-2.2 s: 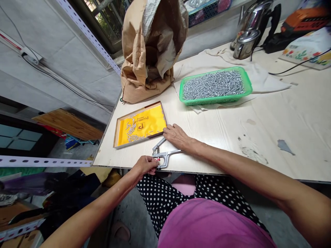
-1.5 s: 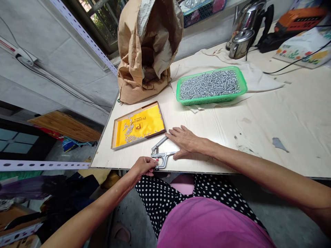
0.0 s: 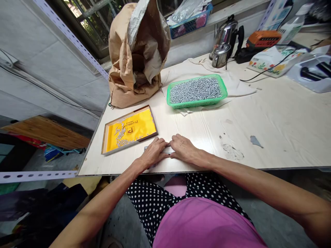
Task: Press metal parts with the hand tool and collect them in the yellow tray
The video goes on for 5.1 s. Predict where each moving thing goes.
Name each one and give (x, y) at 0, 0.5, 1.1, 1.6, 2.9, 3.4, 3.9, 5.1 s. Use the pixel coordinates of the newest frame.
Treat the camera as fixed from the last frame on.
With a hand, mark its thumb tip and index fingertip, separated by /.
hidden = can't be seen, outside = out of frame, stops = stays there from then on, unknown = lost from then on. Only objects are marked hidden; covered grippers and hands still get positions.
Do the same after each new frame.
silver hand press pliers: (165, 152) (166, 151) (152, 158) (152, 151) (156, 157) stops
left hand: (171, 155)/(169, 147) (172, 153)/(169, 151) (179, 169)/(177, 157) (179, 171)/(177, 159) (114, 134)/(116, 136) unknown
right hand: (170, 154)/(172, 148) (168, 153)/(171, 150) (166, 135)/(166, 136) (143, 163)/(144, 164) (166, 157)/(166, 159) stops

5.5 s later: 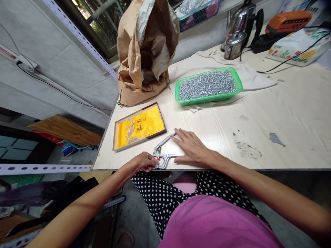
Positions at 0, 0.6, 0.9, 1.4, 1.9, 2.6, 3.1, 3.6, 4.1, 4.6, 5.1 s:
silver hand press pliers: (165, 156) (165, 155) (165, 156) (165, 155) (172, 153) (176, 149) (165, 155) (166, 147) (167, 159) stops
left hand: (163, 165)/(157, 166) (163, 164)/(156, 166) (163, 164)/(156, 166) (162, 163)/(155, 167) (174, 159)/(177, 143) (180, 154)/(178, 148) (192, 170)/(191, 158) (170, 176)/(174, 172) (124, 130)/(128, 131) (128, 129)/(129, 132) (132, 133)/(132, 135)
right hand: (175, 161)/(172, 139) (178, 158)/(168, 138) (178, 158)/(170, 140) (177, 155)/(172, 144) (181, 162)/(179, 144) (181, 152)/(182, 146) (182, 134)/(183, 134) (156, 163)/(159, 163) (175, 88)/(178, 87) (150, 116)/(151, 118) (129, 132)/(132, 134)

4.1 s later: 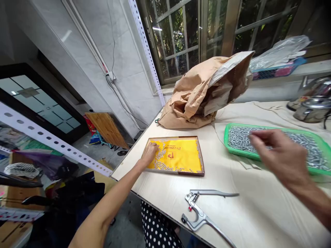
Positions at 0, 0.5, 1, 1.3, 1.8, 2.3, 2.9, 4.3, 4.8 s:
left hand: (158, 149)/(160, 151) (163, 150)/(162, 153) (169, 159)/(167, 160) (169, 160)/(165, 160) (159, 150)/(160, 152) (162, 150)/(163, 151) (171, 155)/(167, 156) (175, 161)/(169, 163) (173, 157)/(167, 159)
right hand: (249, 139)/(248, 137) (201, 153)/(198, 154) (165, 155)/(166, 158) (165, 155)/(166, 158) (169, 153)/(169, 153) (169, 150)/(169, 153) (168, 151)/(170, 155) (172, 156)/(176, 160) (169, 152)/(173, 157)

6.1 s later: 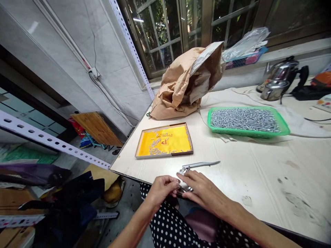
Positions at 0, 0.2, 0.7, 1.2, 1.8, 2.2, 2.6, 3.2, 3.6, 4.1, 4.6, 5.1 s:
silver hand press pliers: (186, 176) (191, 178) (191, 180) (191, 179) (191, 181) (192, 180) (191, 180) (191, 180) (200, 181) (205, 174) (192, 164) (190, 170)
small metal pin: (179, 183) (173, 177) (183, 180) (184, 181) (184, 183) (184, 182) (184, 183) hidden hidden hidden hidden hidden
left hand: (181, 182)/(179, 186) (177, 179)/(174, 181) (185, 180)/(180, 186) (188, 181)/(180, 186) (190, 184)/(181, 187) (191, 185)/(181, 187) (191, 186)/(181, 187) (189, 180)/(186, 180) (205, 186)/(209, 170) (214, 176)/(209, 175) (213, 180)/(214, 168) (222, 197)/(223, 183)
right hand: (186, 191)/(178, 178) (203, 192)/(197, 181) (208, 190)/(206, 189) (209, 187)/(208, 189) (210, 187)/(210, 191) (209, 191)/(207, 168) (210, 189)/(204, 163) (211, 187)/(203, 168) (216, 192)/(213, 170) (214, 175)/(216, 176) (215, 175)/(215, 161) (201, 156)/(199, 155)

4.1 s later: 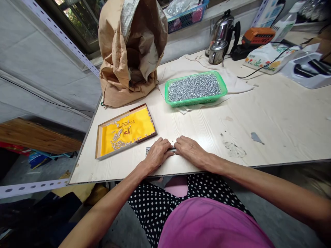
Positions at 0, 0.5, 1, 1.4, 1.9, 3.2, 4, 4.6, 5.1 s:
silver hand press pliers: (170, 151) (157, 147) (157, 153) (157, 145) (157, 155) (156, 154) (157, 157) stops
small metal pin: hidden hidden hidden hidden hidden (147, 161) (149, 165) (150, 169) (150, 169)
left hand: (175, 152)/(172, 152) (175, 155)/(174, 144) (183, 167)/(182, 155) (182, 168)/(182, 160) (128, 129)/(131, 131) (150, 159)/(148, 163) (156, 165)/(147, 170) (156, 168)/(148, 174) (153, 167)/(148, 172)
right hand: (175, 150)/(177, 151) (175, 151)/(174, 138) (162, 137)/(161, 137) (140, 159)/(142, 160) (175, 74)/(170, 67) (169, 154)/(169, 158) (167, 160)/(164, 146) (170, 162)/(162, 140) (170, 159)/(169, 148)

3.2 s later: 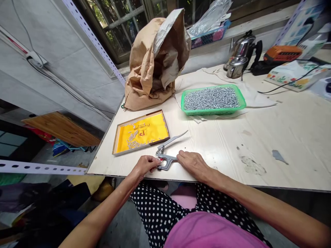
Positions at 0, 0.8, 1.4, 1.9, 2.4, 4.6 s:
silver hand press pliers: (169, 158) (169, 161) (169, 163) (169, 163) (177, 160) (167, 165)
small metal pin: (160, 163) (162, 167) (162, 170) (161, 171) hidden hidden
left hand: (163, 161)/(161, 165) (168, 168)/(159, 171) (168, 171)/(159, 175) (165, 169)/(159, 173) (181, 167)/(180, 150) (187, 177)/(193, 170)
right hand: (182, 159)/(181, 163) (179, 165)/(178, 151) (182, 167)/(176, 145) (182, 165)/(182, 153) (188, 167)/(184, 153) unknown

